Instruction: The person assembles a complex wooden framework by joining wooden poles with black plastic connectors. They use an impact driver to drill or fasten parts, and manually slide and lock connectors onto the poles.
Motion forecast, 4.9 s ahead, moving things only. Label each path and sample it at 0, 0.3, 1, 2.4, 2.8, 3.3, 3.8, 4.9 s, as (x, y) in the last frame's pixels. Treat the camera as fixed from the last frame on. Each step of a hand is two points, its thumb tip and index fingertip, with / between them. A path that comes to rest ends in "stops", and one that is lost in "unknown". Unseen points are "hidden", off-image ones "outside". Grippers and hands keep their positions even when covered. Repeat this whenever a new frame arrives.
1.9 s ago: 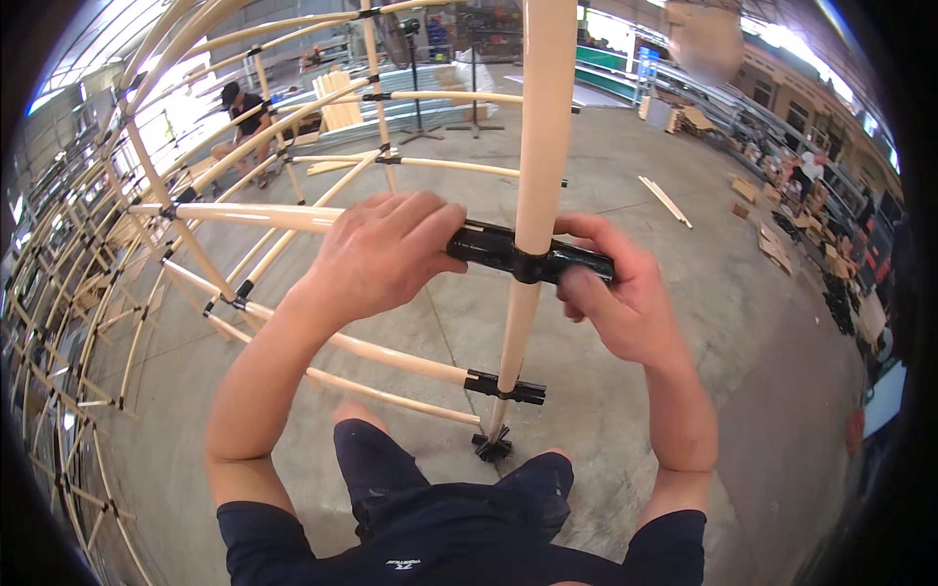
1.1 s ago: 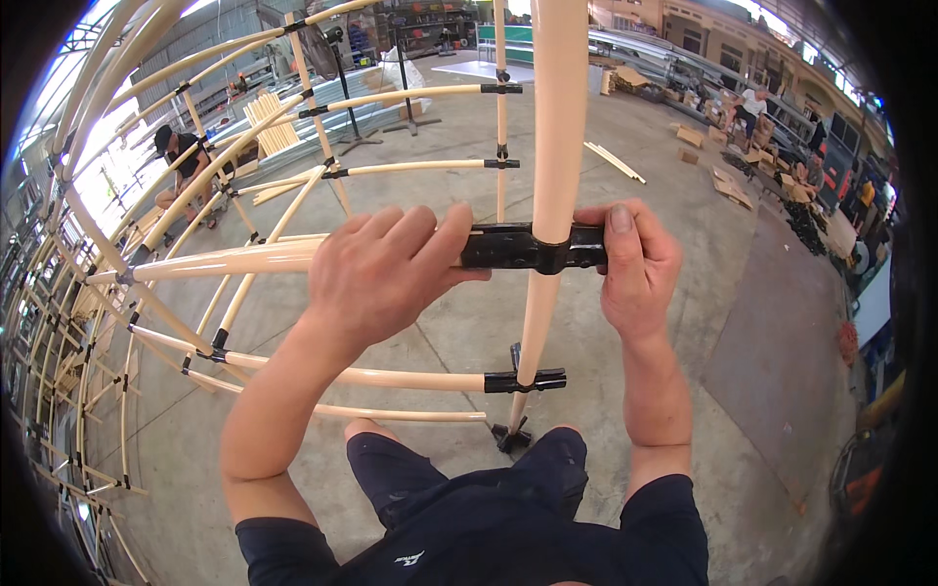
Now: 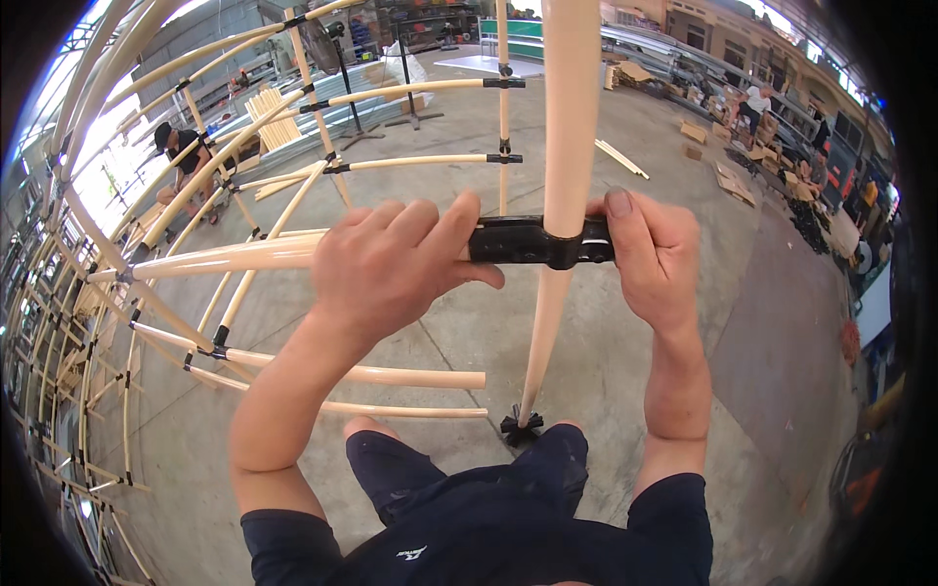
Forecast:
black clamp connector: (554, 242) (560, 245) (552, 253) hidden hidden hidden (610, 284) (560, 259)
long beige upright pole: (566, 202) (572, 197) (561, 178) (482, 440) (372, 314) (326, 241) (342, 202) (577, 63)
beige crossbar pole: (271, 256) (270, 254) (260, 264) (203, 277) hidden hidden hidden hidden
left hand: (481, 278)/(467, 204) (487, 284)/(451, 228) (491, 287)/(467, 243) (459, 331)/(456, 327) (489, 316)/(452, 325) (473, 301)/(435, 320) (411, 257)/(395, 307) unknown
right hand: (611, 194)/(585, 215) (625, 203)/(590, 222) (618, 205)/(589, 221) (600, 287)/(583, 302) (597, 281)/(568, 310) (621, 251)/(583, 276) (600, 246)/(575, 273) (610, 241)/(578, 260)

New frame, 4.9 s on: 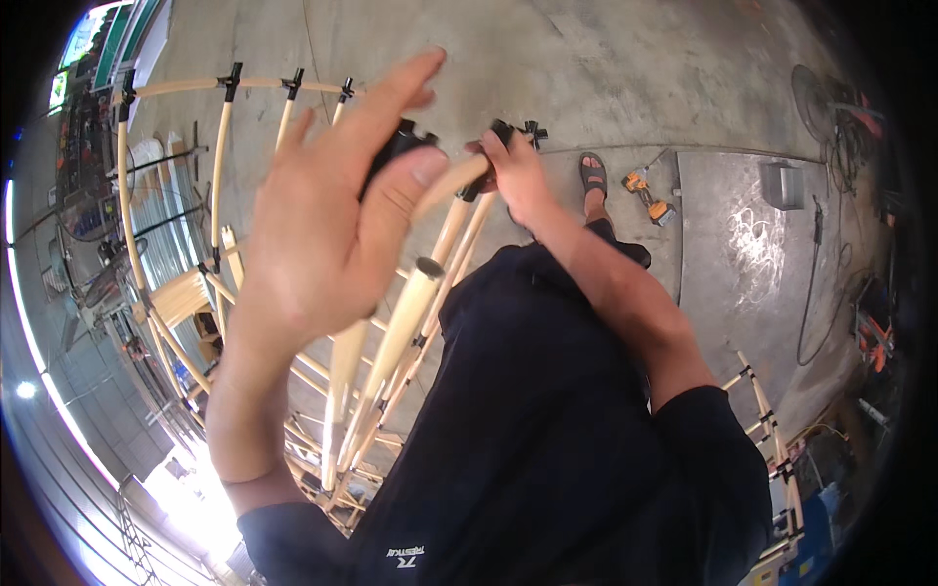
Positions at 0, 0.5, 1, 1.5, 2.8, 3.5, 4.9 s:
black clamp connector: (485, 158) (450, 202) (450, 186) (453, 214) (440, 217) (440, 210) (466, 187)
long beige upright pole: (457, 177) (448, 192) (428, 201) (438, 208) (417, 205) (421, 202) (458, 184)
beige crossbar pole: (388, 352) (388, 352) (388, 352) (402, 340) stops
left hand: (437, 156)/(431, 67) (440, 150)/(432, 77) (387, 250)/(421, 234) (417, 272)/(464, 247) (409, 262)/(465, 272) (404, 248)/(462, 264) (454, 230)/(444, 191)
right hand: (491, 132)/(484, 140) (465, 137)/(453, 141) (450, 163)/(455, 124) (450, 166)/(453, 128) (424, 136)/(432, 116) (423, 127)/(427, 125) (480, 217)/(482, 203)

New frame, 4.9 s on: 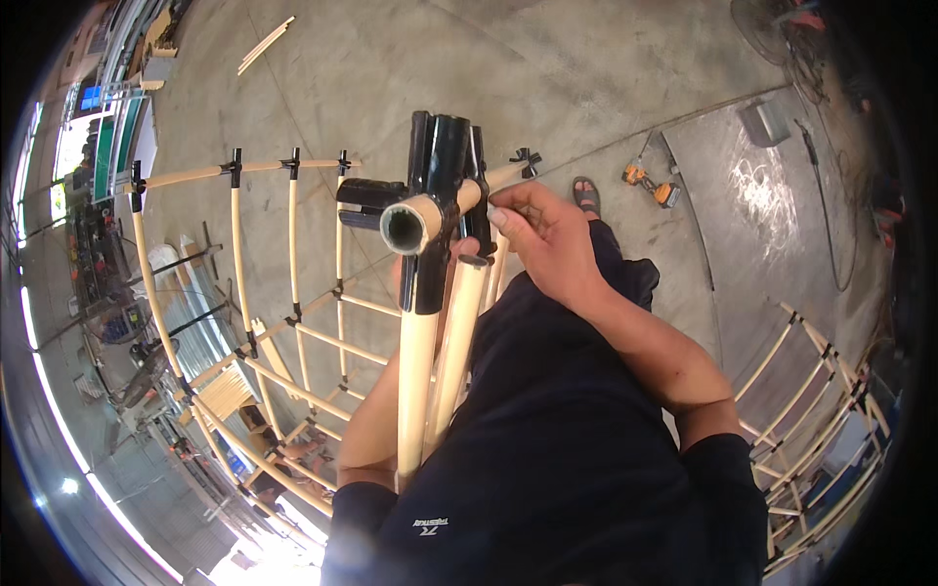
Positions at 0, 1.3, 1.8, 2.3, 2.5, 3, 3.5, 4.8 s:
black clamp connector: (476, 198) (465, 192) (460, 216) (458, 214) (456, 200) (449, 196) (457, 199) (449, 208)
long beige upright pole: (467, 196) (451, 201) (444, 209) (440, 211) (442, 213) (429, 210) (439, 203) (433, 212)
small black bolt: (491, 208) (518, 194) hidden hidden hidden hidden hidden hidden
left hand: (476, 239)/(457, 208) (470, 239)/(452, 207) (427, 248)/(419, 215) (443, 253)/(428, 216) (436, 256)/(415, 221) (408, 245)/(411, 217) (449, 268)/(427, 214) (459, 270)/(444, 232)
right hand: (496, 220)/(494, 207) (527, 189)/(511, 186) (440, 154)/(464, 183) (450, 161)/(469, 170) (485, 262)/(496, 252) (446, 298)/(440, 274) (456, 294)/(479, 278) (457, 225)/(466, 193)

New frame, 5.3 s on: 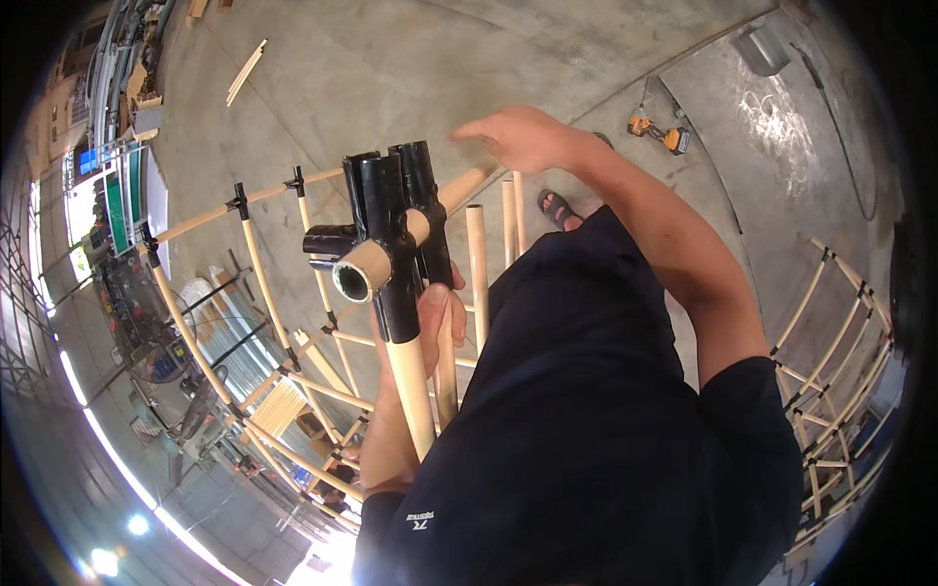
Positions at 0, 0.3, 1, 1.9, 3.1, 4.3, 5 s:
black clamp connector: (425, 212) (441, 206) (438, 206) (440, 206) (500, 175) (449, 234) (404, 258)
beige crossbar pole: (444, 366) (442, 378) (443, 390) (443, 390) (459, 416) (417, 429) (427, 396)
small black bolt: hidden hidden hidden (459, 240) hidden hidden (421, 287)
left hand: (441, 282)/(430, 248) (448, 271)/(418, 225) (449, 275)/(417, 231) (450, 281)/(420, 234) (451, 244)/(456, 227) (466, 312)/(436, 271) (429, 313)/(397, 272)
right hand: (473, 156)/(456, 149) (498, 173)/(478, 164) (569, 179)/(561, 180) (469, 255)/(459, 234) (564, 192)/(550, 169) (481, 276)/(472, 240) (435, 292)/(433, 280)

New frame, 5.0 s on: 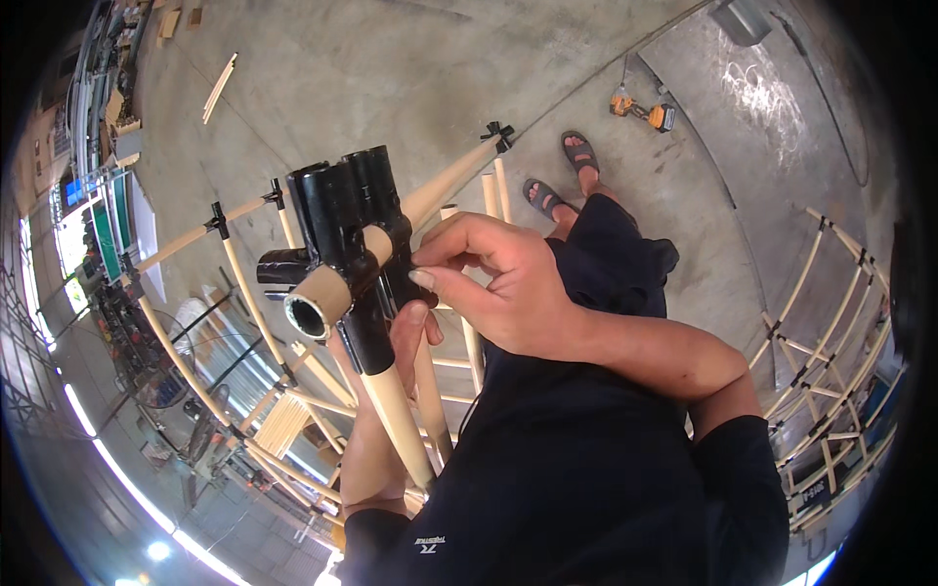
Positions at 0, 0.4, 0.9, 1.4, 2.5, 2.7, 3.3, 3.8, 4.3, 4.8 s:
black clamp connector: (393, 234) (375, 231) (382, 238) (387, 233) (387, 209) (388, 213) (387, 208) (389, 214) (393, 213) (395, 223)
small black bolt: (413, 265) (401, 265) (404, 266) (409, 267) (404, 225) (404, 224) (405, 228) (413, 243) (414, 247) (413, 256)
left hand: (424, 296)/(385, 251) (410, 303)/(363, 255) (412, 298)/(369, 253) (413, 286)/(375, 243) (417, 276)/(381, 233) (418, 278)/(381, 238) (414, 279)/(380, 236) (418, 287)/(383, 241) (420, 291)/(373, 238) (418, 299)/(375, 251)
right hand: (430, 270)/(427, 257) (423, 270)/(421, 262) (425, 272)/(424, 260) (431, 270)/(425, 255) (420, 234)/(410, 223) (418, 233)/(411, 222) (414, 236)/(417, 229) (429, 248)/(424, 235) (426, 257)/(432, 241) (430, 266)/(435, 252)

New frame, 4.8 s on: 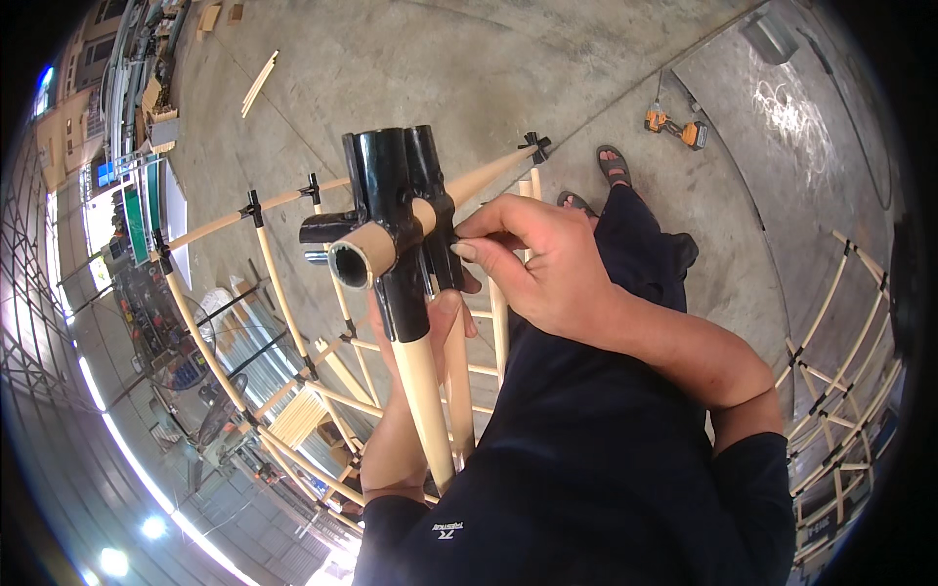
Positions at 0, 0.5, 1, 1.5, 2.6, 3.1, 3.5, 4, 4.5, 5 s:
black clamp connector: (437, 209) (431, 211) (431, 206) (432, 202) (435, 232) (439, 223) (433, 222) (444, 220) (484, 155) (496, 158)
small black bolt: (454, 239) (453, 239) (450, 228) (448, 224) (460, 264) (464, 249) hidden hidden hidden hidden
left hand: (454, 284)/(415, 236) (455, 285)/(430, 240) (457, 282)/(437, 238) (454, 272)/(432, 231) (452, 296)/(440, 253) (450, 300)/(451, 265) (450, 294)/(445, 261) (454, 291)/(449, 259) (493, 301)/(450, 239) (505, 328)/(451, 230)
right hand: (469, 250)/(475, 237) (471, 246)/(468, 234) (466, 234)/(462, 230) (461, 232)/(464, 225) (468, 262)/(481, 251) (470, 258)/(472, 237) (458, 265)/(473, 256) (472, 263)/(490, 250) (499, 243)/(517, 262) (511, 240)/(514, 245)

